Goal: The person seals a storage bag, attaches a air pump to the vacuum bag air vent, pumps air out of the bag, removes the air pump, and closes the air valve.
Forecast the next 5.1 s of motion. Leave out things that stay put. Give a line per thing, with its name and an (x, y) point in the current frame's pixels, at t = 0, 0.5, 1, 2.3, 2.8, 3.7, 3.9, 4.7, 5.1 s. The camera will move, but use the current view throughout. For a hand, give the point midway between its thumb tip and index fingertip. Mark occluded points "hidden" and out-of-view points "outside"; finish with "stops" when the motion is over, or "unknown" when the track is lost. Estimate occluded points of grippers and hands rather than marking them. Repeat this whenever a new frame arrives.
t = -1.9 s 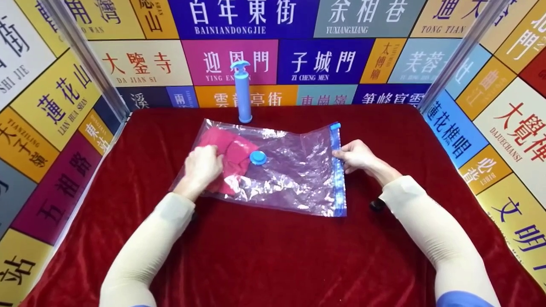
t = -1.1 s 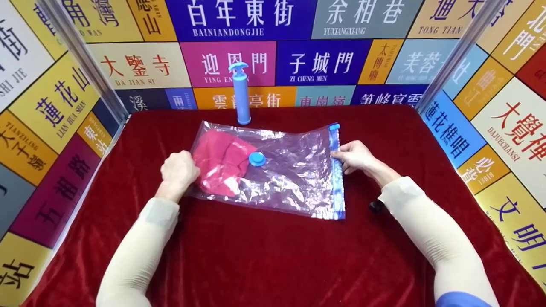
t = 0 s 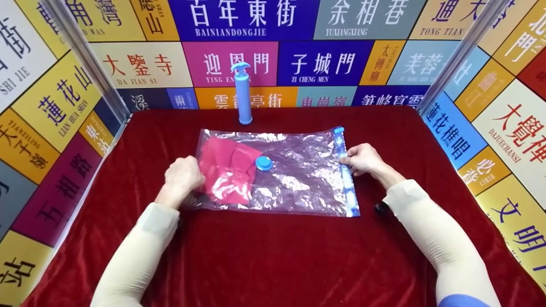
left hand: (203, 173) (204, 174) (212, 168) (254, 165) (266, 162) stops
right hand: (346, 159) (350, 162) (351, 163) (313, 161) (298, 163) (276, 163) stops

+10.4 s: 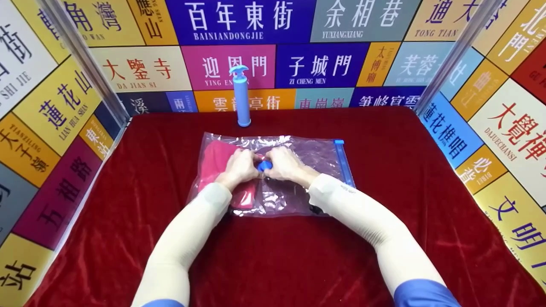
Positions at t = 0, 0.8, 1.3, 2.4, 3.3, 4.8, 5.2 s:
round blue valve cap: (266, 165) (266, 164) (266, 165) (266, 164) (266, 164) (293, 154) (301, 153)
right hand: (271, 164) (274, 164) (269, 163) (272, 163) (271, 162) (298, 153) (303, 151)

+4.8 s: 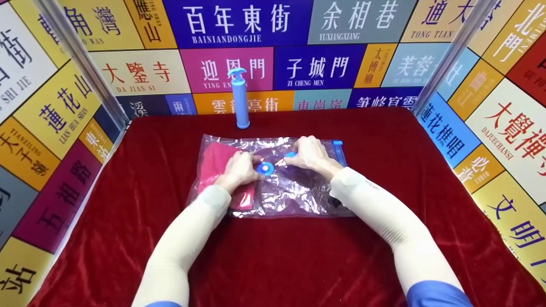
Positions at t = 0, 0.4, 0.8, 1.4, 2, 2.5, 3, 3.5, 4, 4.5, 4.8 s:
round blue valve cap: (292, 155) (300, 154) (309, 153) (325, 153) (337, 152) (348, 151) (355, 153) stops
right hand: (297, 154) (302, 152) (312, 152) (327, 153) (342, 151) (356, 151) (360, 151) (360, 152) (358, 149) (349, 145) (341, 147)

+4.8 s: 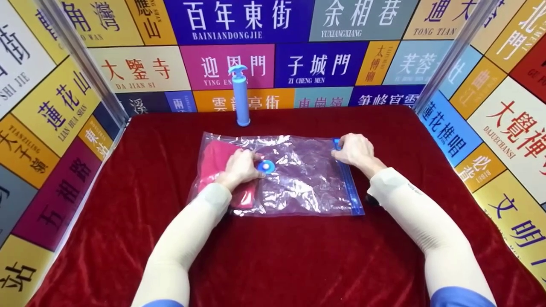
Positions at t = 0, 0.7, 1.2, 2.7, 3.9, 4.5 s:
left hand: (269, 163) (269, 163) (269, 163) (270, 163) (261, 140) (250, 108)
right hand: (342, 146) (317, 154) (297, 158) (290, 163) stops

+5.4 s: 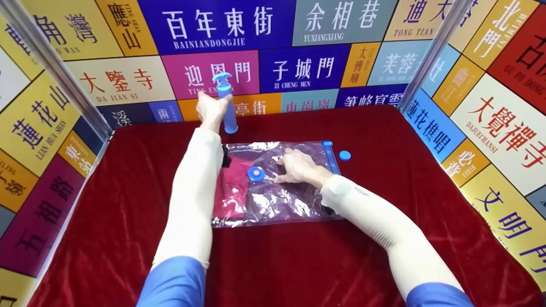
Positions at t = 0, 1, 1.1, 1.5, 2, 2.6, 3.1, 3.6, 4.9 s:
blue hand air pump: (227, 105) (227, 104) (226, 104) (224, 101) (221, 97) (229, 101) (237, 111) (244, 124) (258, 147)
left hand: (224, 91) (231, 88) (230, 88) (225, 83) (224, 78) (233, 80) (244, 91) (252, 104) (270, 133)

